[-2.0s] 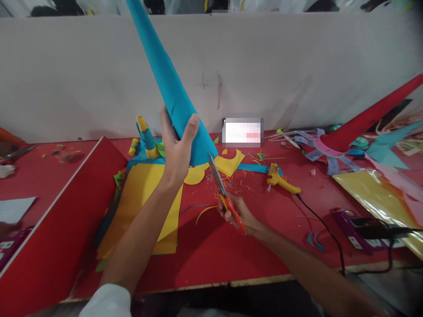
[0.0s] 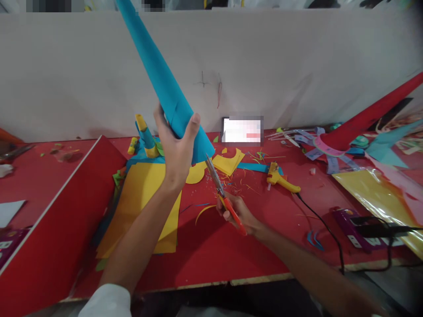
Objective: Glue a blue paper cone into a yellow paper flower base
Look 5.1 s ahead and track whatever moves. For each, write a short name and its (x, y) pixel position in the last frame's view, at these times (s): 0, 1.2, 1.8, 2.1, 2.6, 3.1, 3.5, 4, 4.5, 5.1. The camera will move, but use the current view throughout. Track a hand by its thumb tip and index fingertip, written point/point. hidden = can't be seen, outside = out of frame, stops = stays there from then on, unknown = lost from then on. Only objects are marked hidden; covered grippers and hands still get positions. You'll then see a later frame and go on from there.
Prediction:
large blue paper cone: (163, 79) (158, 75) (161, 77) (166, 81) (166, 81) (166, 80) (168, 81) (152, 78) (161, 78) (161, 79)
left hand: (197, 113)/(172, 92) (195, 112)/(172, 93) (196, 118)/(171, 92) (197, 117)/(177, 97) (197, 118)/(175, 95) (199, 117)/(175, 94) (196, 119)/(181, 99) (188, 111)/(171, 96) (196, 113)/(176, 100) (195, 115)/(177, 101)

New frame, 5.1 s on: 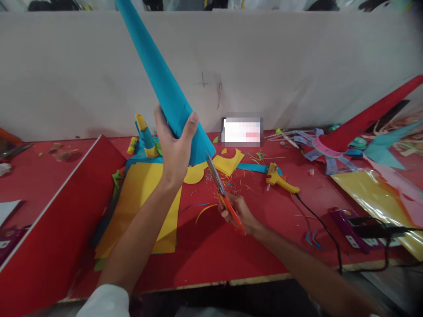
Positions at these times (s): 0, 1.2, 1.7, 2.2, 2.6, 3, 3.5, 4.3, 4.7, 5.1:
large blue paper cone: (161, 79) hidden (188, 89) (228, 176) (228, 184) (235, 175) (245, 165) (239, 171) (241, 168) (243, 166)
scissors with orange and yellow handles: (221, 191) (212, 187) (176, 199) (170, 198) stops
right hand: (220, 213)/(224, 211) (208, 202)/(220, 201) (182, 202)/(184, 196) unknown

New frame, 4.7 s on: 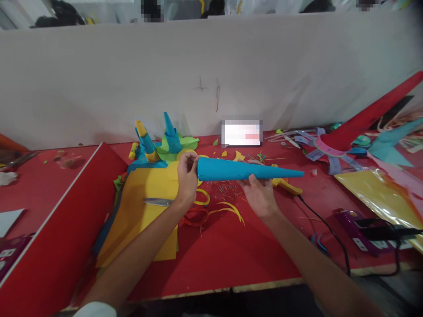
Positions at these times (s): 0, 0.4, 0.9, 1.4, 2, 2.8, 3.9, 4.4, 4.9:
left hand: (200, 157)/(197, 159) (206, 160)/(203, 159) (201, 156)/(201, 161) (197, 156)/(198, 158) (198, 153)/(193, 171) (196, 144)/(188, 162) (200, 149)/(193, 165) (195, 145)/(191, 161) (196, 147)/(189, 164)
right hand: (251, 174)/(253, 160) (253, 173)/(255, 157) (246, 177)/(249, 162) (239, 183)/(245, 169) (240, 183)/(245, 170) (252, 176)/(253, 164) (250, 180)/(248, 168) (258, 171)/(258, 160) (254, 173)/(257, 161)

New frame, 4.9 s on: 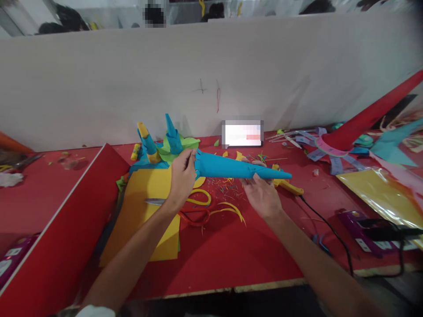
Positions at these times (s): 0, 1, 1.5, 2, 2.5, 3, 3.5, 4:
right hand: (254, 173)/(258, 161) (259, 171)/(260, 161) (254, 176)/(259, 165) (257, 171)/(256, 163) (253, 174)/(259, 163) (252, 176)/(254, 169) (257, 171)/(259, 162) (251, 174)/(255, 162)

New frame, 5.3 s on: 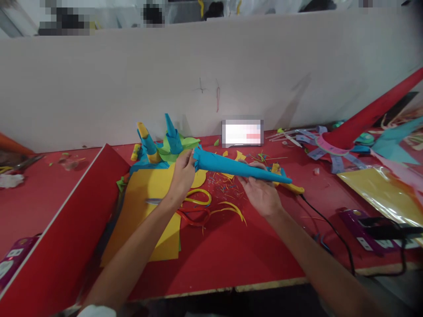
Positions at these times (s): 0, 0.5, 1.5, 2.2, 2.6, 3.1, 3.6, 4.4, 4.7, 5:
right hand: (250, 176)/(254, 167) (258, 171)/(254, 165) (255, 173)/(253, 164) (254, 172)/(255, 163) (257, 169)/(259, 162) stops

